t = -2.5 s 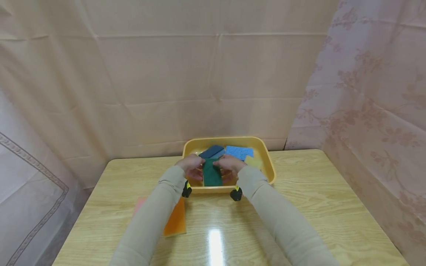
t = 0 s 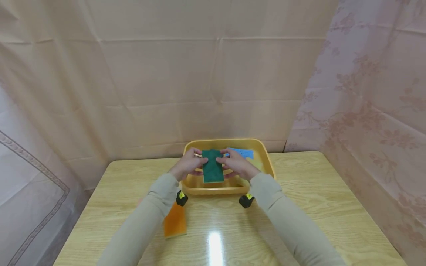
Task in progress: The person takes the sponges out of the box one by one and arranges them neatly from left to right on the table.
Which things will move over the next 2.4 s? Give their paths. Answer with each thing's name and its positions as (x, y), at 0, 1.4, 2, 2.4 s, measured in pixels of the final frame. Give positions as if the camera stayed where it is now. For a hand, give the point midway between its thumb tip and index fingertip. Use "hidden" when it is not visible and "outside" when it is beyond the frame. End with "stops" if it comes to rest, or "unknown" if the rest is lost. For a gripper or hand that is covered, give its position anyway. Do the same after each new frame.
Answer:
left hand: (205, 156) (203, 158) (202, 162) (202, 167)

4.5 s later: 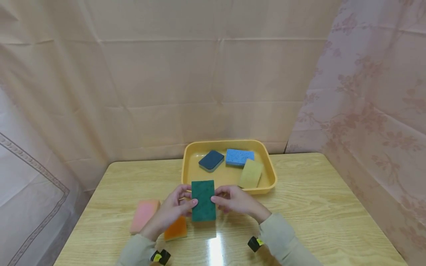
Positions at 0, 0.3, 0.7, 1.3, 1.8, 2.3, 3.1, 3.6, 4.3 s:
green scouring sponge: (204, 201) (204, 204) (204, 206) (203, 212) (202, 215) (203, 216) stops
left hand: (196, 193) (197, 195) (198, 198) (198, 205) (198, 208) (197, 210) stops
right hand: (212, 199) (214, 202) (214, 204) (213, 211) (213, 214) (212, 214) stops

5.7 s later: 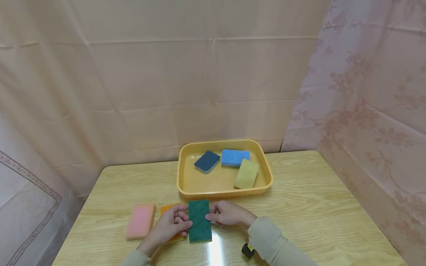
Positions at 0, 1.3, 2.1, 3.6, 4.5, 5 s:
yellow sponge: (247, 174) (247, 174) (247, 174) (247, 174) (242, 173) (238, 171)
left hand: (192, 214) (193, 216) (205, 208) (239, 166) (238, 165) (235, 168)
right hand: (210, 218) (210, 217) (219, 195) (255, 161) (246, 165) (248, 165)

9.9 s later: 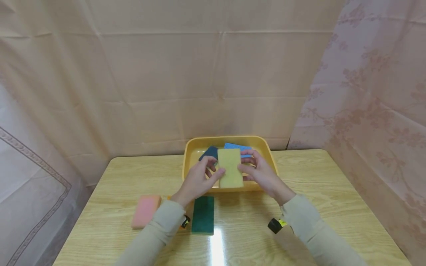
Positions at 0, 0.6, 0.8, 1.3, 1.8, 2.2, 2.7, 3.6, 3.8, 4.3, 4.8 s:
yellow sponge: (230, 168) (228, 173) (226, 175) (225, 180) (226, 183) (226, 186) (228, 193) (228, 204) (228, 205) (226, 207) (227, 209)
left hand: (222, 167) (222, 177) (220, 178) (219, 183) (219, 187) (220, 190) (221, 198) (221, 210) (221, 211) stops
right hand: (240, 160) (238, 163) (237, 168) (236, 178) (236, 183) (236, 185) (236, 191) (236, 202) (235, 203) (233, 205) (235, 207)

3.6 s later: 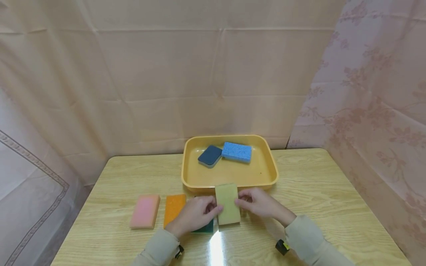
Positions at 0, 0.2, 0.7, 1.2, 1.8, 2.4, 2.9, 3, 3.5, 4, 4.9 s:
yellow sponge: (228, 204) (228, 205) (226, 207) (227, 209) (228, 210) stops
right hand: (235, 202) (235, 203) (233, 205) (234, 207) (237, 209) (238, 211) (238, 211) (237, 210) (238, 210) (238, 210) (233, 206)

